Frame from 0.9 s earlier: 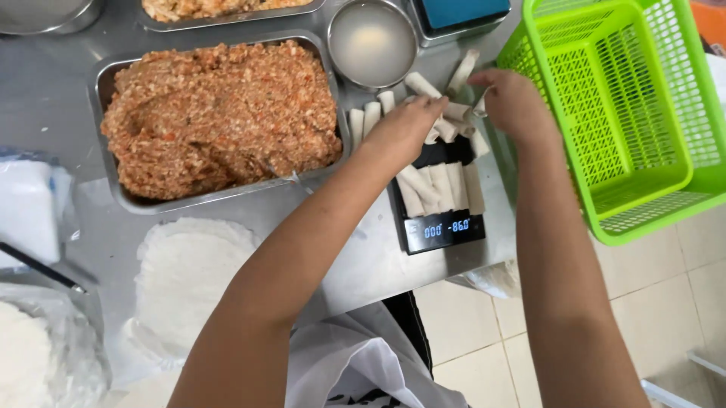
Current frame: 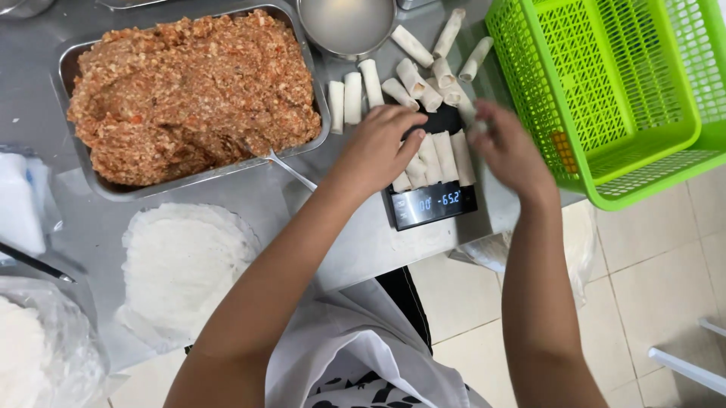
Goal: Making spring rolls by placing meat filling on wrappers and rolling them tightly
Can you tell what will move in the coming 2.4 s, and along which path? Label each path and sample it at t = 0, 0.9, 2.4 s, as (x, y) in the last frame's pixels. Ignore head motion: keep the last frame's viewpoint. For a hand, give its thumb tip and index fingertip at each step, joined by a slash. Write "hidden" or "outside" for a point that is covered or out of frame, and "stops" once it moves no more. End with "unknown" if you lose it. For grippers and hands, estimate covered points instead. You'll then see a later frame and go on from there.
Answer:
white spring roll: (399, 93) (399, 93) (409, 122)
white spring roll: (411, 78) (411, 78) (422, 105)
white spring roll: (444, 75) (444, 75) (446, 104)
left hand: (421, 131)/(428, 118) (437, 152)/(438, 134) (421, 85)/(423, 75)
right hand: (471, 134)/(473, 100) (463, 193)/(481, 142) (451, 99)/(450, 76)

